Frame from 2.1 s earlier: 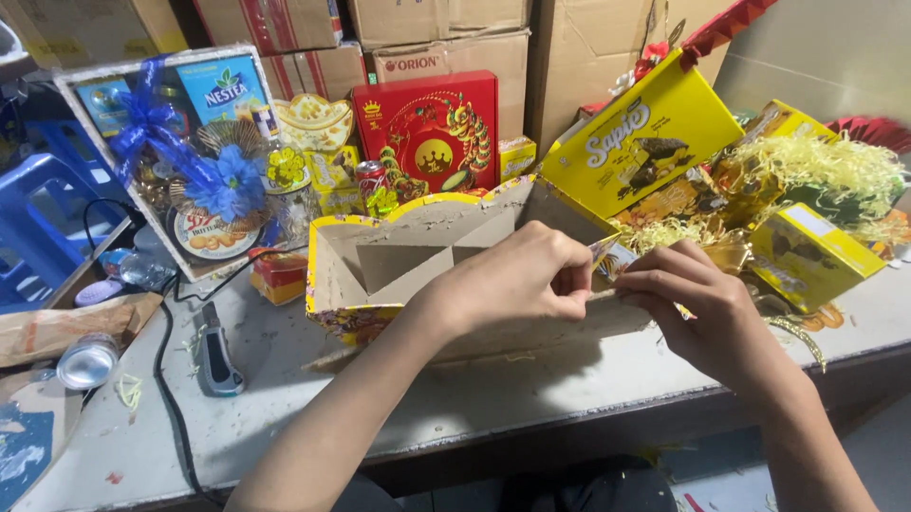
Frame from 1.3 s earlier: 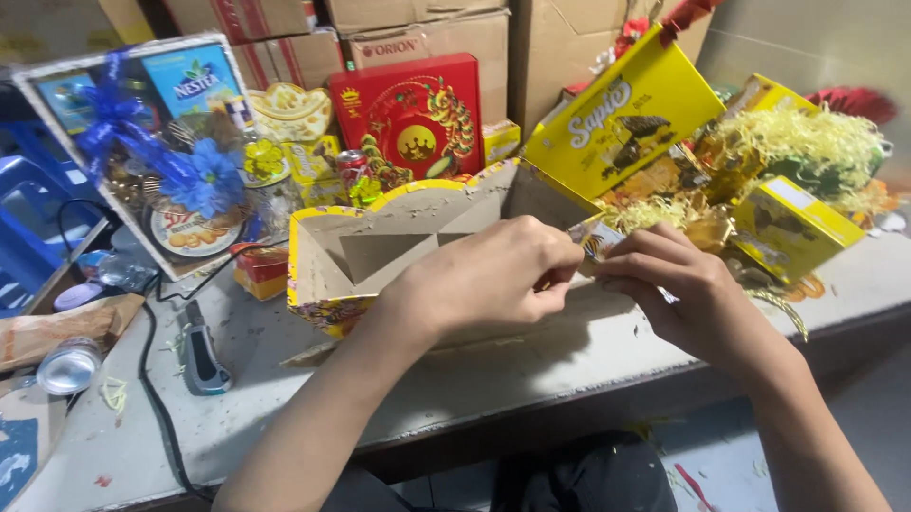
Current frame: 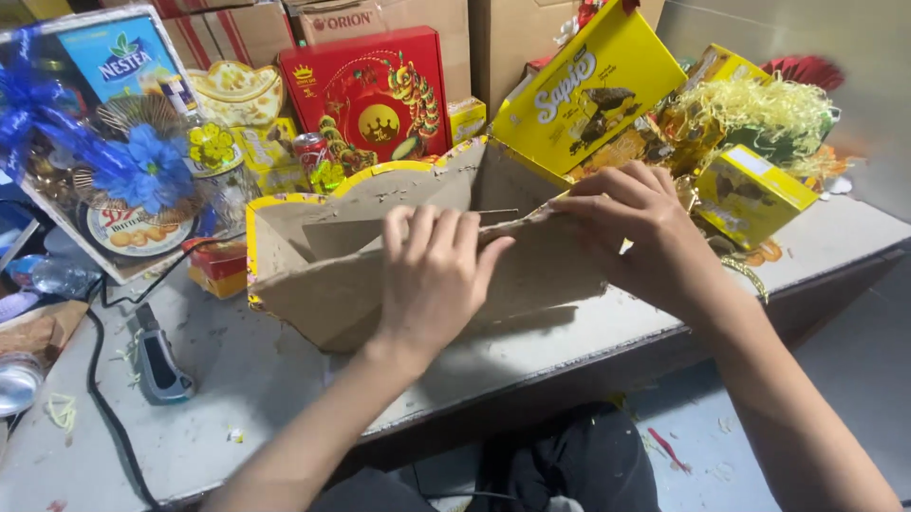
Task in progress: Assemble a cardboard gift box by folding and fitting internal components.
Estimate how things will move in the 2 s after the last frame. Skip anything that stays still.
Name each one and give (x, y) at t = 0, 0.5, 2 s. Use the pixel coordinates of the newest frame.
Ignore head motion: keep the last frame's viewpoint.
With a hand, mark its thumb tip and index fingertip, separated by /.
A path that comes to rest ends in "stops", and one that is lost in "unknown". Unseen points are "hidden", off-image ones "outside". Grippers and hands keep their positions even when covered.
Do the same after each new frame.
brown cardboard sheet: (448, 280) (416, 290) (408, 294)
left hand: (510, 241)/(474, 229) (496, 271)/(459, 231) (482, 272)/(461, 235)
right hand: (569, 229)/(547, 213) (485, 238)/(490, 240) (477, 249)/(485, 239)

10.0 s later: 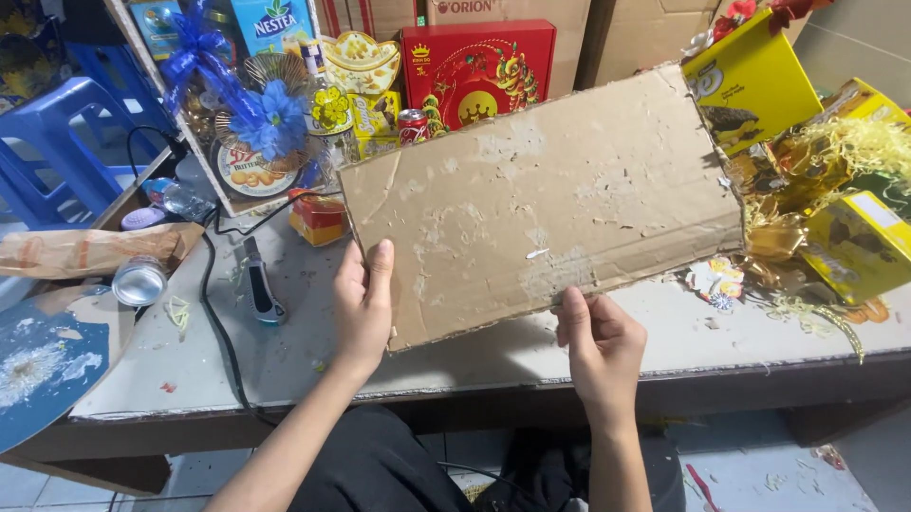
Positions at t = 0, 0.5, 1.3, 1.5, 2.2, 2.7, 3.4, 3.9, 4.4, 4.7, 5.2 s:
brown cardboard sheet: (541, 206) (547, 242) (564, 134) (571, 137) (589, 116) (630, 146) (511, 182) (468, 212) (447, 204) (464, 216) (454, 225)
left hand: (381, 245)/(389, 244) (381, 240)/(387, 232) (464, 298)/(456, 329) (470, 309)/(459, 346) (447, 303)/(450, 321) (390, 263)/(380, 293) (424, 303)/(448, 242) (458, 299)/(478, 280) (413, 285)/(442, 260) (441, 300)/(467, 273) (437, 300)/(462, 277)
right hand: (571, 292)/(558, 327) (557, 325)/(560, 363) (552, 242)/(529, 255) (569, 238)/(552, 258) (587, 230)/(584, 260) (652, 228)/(637, 253) (559, 238)/(551, 277) (524, 251)/(526, 294) (661, 265)/(665, 233) (514, 299)/(518, 301) (502, 311)/(477, 327)

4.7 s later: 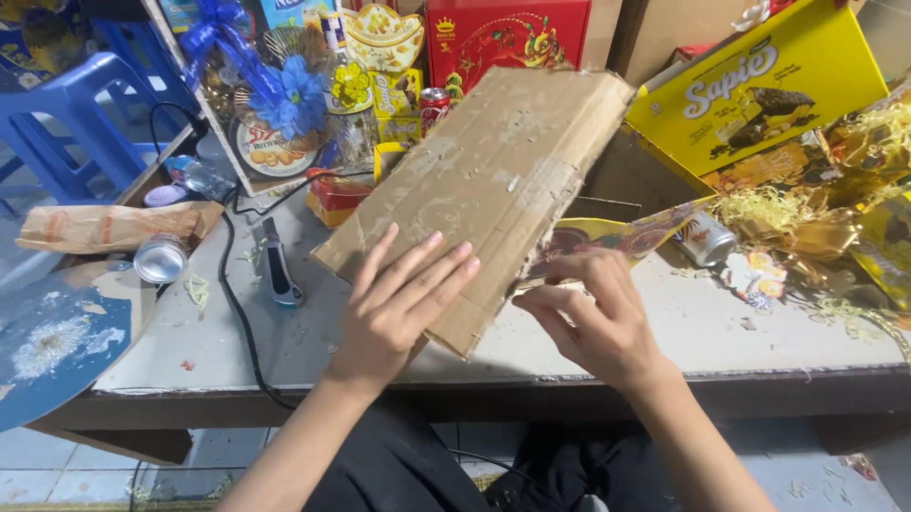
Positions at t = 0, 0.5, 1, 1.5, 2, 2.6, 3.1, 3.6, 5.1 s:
brown cardboard sheet: (480, 199) (469, 208) (464, 220) (462, 217) (469, 215) (508, 196) (523, 190) (517, 197) (508, 199)
left hand: (453, 288)/(481, 260) (449, 287)/(476, 264) (482, 334)/(473, 328) (456, 332)/(480, 302) (465, 324)/(486, 302) (487, 288)/(498, 271) (493, 275)/(495, 274) (484, 295)/(494, 286) (467, 283)/(475, 279)
right hand: (530, 288)/(535, 291) (517, 301)/(490, 317) (494, 327)/(450, 336) (630, 252)/(598, 217) (575, 275)/(566, 254) (533, 286)/(484, 305) (536, 302)/(493, 322) (507, 323)/(470, 337) (574, 264)/(559, 240)

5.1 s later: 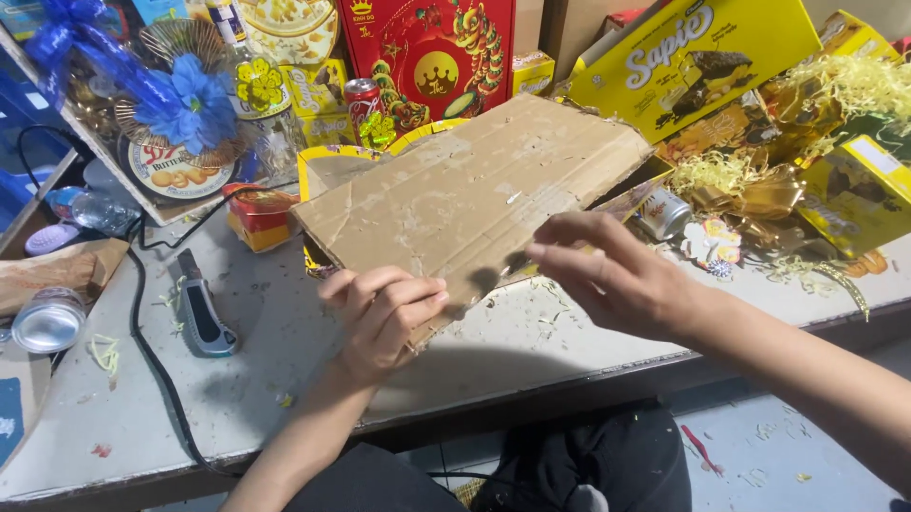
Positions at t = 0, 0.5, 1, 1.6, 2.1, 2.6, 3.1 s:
left hand: (436, 306)/(444, 299) (446, 301)/(445, 298) (458, 308)/(451, 304) (456, 319)/(455, 304) (450, 310)/(457, 300) (441, 301)/(448, 294) (437, 307)/(450, 300)
right hand: (553, 269)/(536, 247) (534, 256)/(506, 244) (517, 269)/(452, 271) (558, 266)/(496, 256) (534, 250)/(529, 290) (648, 226)/(635, 266) (582, 214)/(558, 240)

